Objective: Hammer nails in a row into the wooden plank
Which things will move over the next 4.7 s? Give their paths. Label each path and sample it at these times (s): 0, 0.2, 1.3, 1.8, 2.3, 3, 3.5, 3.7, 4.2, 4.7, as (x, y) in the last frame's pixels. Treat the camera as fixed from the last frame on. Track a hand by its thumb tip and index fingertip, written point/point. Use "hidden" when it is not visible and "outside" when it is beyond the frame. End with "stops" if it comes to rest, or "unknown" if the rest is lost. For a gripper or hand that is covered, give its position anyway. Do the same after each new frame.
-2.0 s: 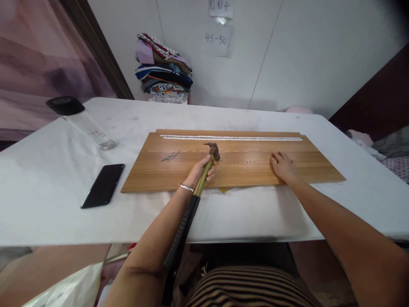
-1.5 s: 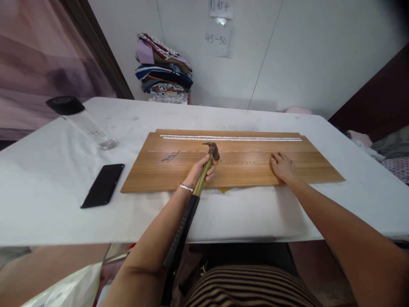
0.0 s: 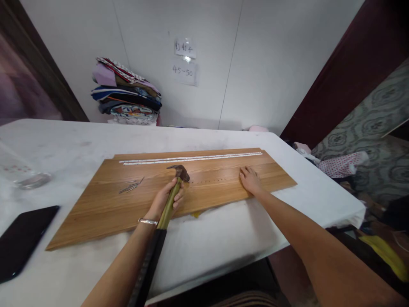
claw hammer with yellow and black handle: (160, 230) (160, 230) (163, 231) (166, 230) (165, 232) (197, 218) (229, 199) (225, 207) stops
left hand: (180, 177)/(180, 187) (179, 177)/(180, 187) (180, 177)/(180, 187) (182, 177)/(183, 188) (181, 176)/(182, 187) (187, 168)/(191, 179) (187, 174)/(189, 182) (170, 180)/(170, 178) stops
right hand: (241, 173)/(239, 170) (241, 173)/(239, 169) (241, 174)/(240, 171) (242, 174)/(240, 170) (242, 174)/(239, 172) (200, 198)/(194, 210) (206, 177)/(202, 182) (201, 187)/(199, 193) (198, 191)/(198, 196) (199, 191)/(199, 194)

